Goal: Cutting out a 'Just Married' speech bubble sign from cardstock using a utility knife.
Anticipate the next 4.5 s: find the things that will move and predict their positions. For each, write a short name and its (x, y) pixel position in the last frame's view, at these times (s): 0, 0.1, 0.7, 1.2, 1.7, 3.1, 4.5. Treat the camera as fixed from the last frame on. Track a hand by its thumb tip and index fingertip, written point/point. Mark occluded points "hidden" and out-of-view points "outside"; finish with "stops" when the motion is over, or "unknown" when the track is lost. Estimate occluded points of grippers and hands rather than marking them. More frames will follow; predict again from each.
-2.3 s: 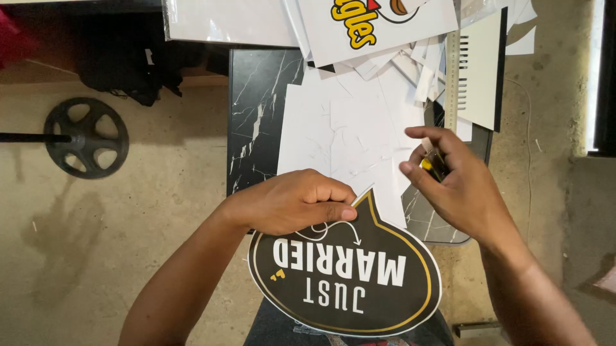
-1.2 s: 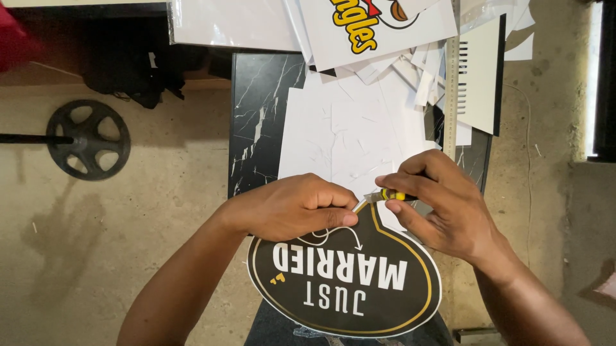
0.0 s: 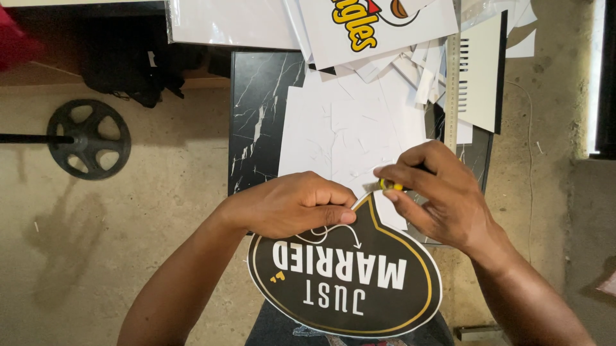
black 'Just Married' speech bubble sign: (345, 272) (346, 271) (346, 273) (341, 269) (335, 264) (353, 248) (352, 249)
yellow and black utility knife: (396, 185) (405, 176) (414, 180) (419, 161) (418, 176) (451, 160) (435, 238)
left hand: (355, 217)/(347, 231) (356, 217)/(347, 231) (357, 219)/(343, 233) (350, 212)/(330, 228) (319, 179)/(344, 202) (301, 244)/(349, 193) (302, 249)/(352, 199)
right hand: (384, 196)/(381, 172) (392, 184)/(390, 163) (379, 195)/(375, 191) (390, 161)/(397, 177) (385, 181)/(383, 180) (460, 147)/(477, 90) (406, 220)/(430, 200)

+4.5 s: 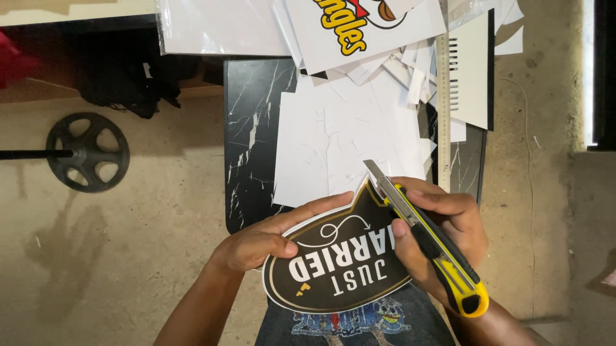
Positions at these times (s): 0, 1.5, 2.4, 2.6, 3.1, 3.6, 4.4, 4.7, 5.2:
yellow and black utility knife: (427, 238) (422, 239) (420, 241) (418, 241) (418, 241) (417, 239) (415, 242) stops
right hand: (397, 221)/(420, 200) (391, 221)/(413, 201) (389, 221)/(412, 202) (387, 221)/(410, 203) (388, 222)/(408, 204) (389, 220)/(412, 201) (384, 221)/(409, 207) stops

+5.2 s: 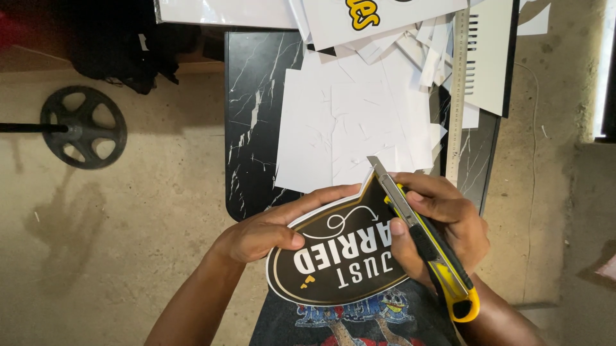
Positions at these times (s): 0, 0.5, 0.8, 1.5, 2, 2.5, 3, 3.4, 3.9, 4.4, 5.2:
left hand: (302, 248)/(352, 189) (297, 240)/(345, 202) stops
right hand: (394, 214)/(420, 202) (392, 213)/(416, 203) (402, 220)/(432, 198) (393, 214)/(420, 201) (394, 214)/(419, 202) (392, 216)/(415, 207) (392, 217)/(412, 207) (388, 222)/(405, 212) (391, 223)/(418, 208) (382, 219)/(406, 203) (384, 220)/(406, 203)

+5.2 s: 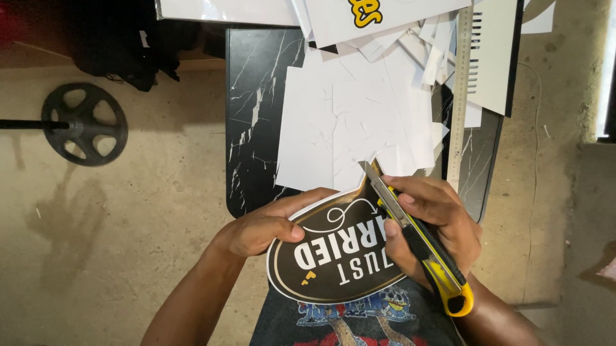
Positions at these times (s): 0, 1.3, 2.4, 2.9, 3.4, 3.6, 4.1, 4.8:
yellow and black utility knife: (418, 238) (419, 242) (416, 244) (414, 248) (412, 252) (411, 252) (429, 245) (419, 250)
right hand: (386, 218)/(409, 202) (387, 220)/(406, 209) (385, 220)/(408, 211) (384, 223)/(406, 213) (381, 225)/(401, 216) (380, 225)/(400, 216) (398, 227)/(420, 208) (388, 222)/(409, 212)

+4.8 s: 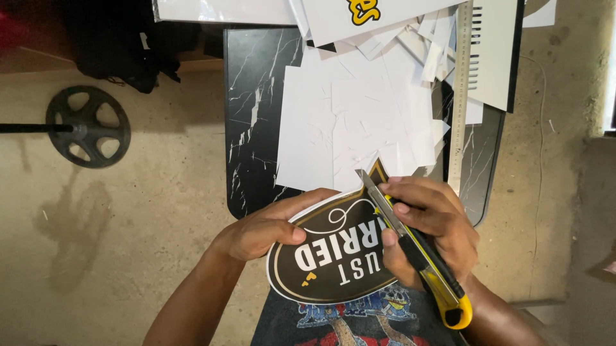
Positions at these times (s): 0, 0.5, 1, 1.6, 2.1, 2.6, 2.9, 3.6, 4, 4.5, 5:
black 'Just Married' speech bubble sign: (346, 247) (346, 247) (347, 248) (350, 247) (350, 250) (350, 253) (352, 250) (351, 257) (301, 230) (298, 218) (309, 212)
yellow and black utility knife: (416, 248) (413, 251) (417, 254) (429, 208) (415, 210) (418, 212) (426, 212) (441, 208) (480, 209) (398, 179) (388, 170)
left hand: (300, 237)/(345, 201) (301, 238)/(341, 200) (302, 237)/(343, 202) (309, 230)/(344, 188) (359, 195)/(346, 190) (335, 156)/(319, 181) (295, 223)/(327, 205) (296, 276)/(313, 208) (266, 176)/(273, 171) (289, 147)/(292, 132) (320, 135)/(310, 125)
right hand: (385, 220)/(406, 210) (382, 222)/(400, 213) (382, 227)/(401, 216) (398, 190)/(436, 168) (388, 192)/(420, 171) (386, 196)/(421, 174) (395, 191)/(430, 173) (409, 189)/(436, 164) (447, 190)/(475, 171) (397, 226)/(391, 151) (389, 147)/(374, 146)

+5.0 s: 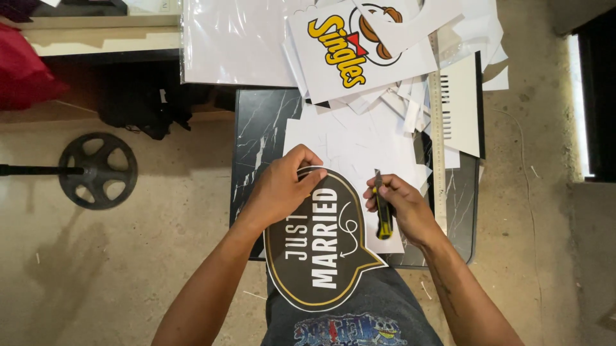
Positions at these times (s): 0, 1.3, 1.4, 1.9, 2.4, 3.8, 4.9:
black 'Just Married' speech bubble sign: (315, 238) (326, 241) stops
yellow and black utility knife: (382, 206) (384, 166) (383, 165) (379, 167) stops
left hand: (324, 172)/(316, 166) (334, 186)/(336, 176) (334, 185)/(336, 176) (335, 188)/(339, 178) (334, 188)/(338, 180) (329, 186)/(335, 177) (328, 189)/(332, 179)
right hand: (381, 186)/(369, 186) (363, 174)/(356, 176) (362, 175)/(357, 178) (361, 181)/(355, 183) (358, 180)/(352, 184) (357, 180)/(351, 181) (358, 186)/(351, 185)

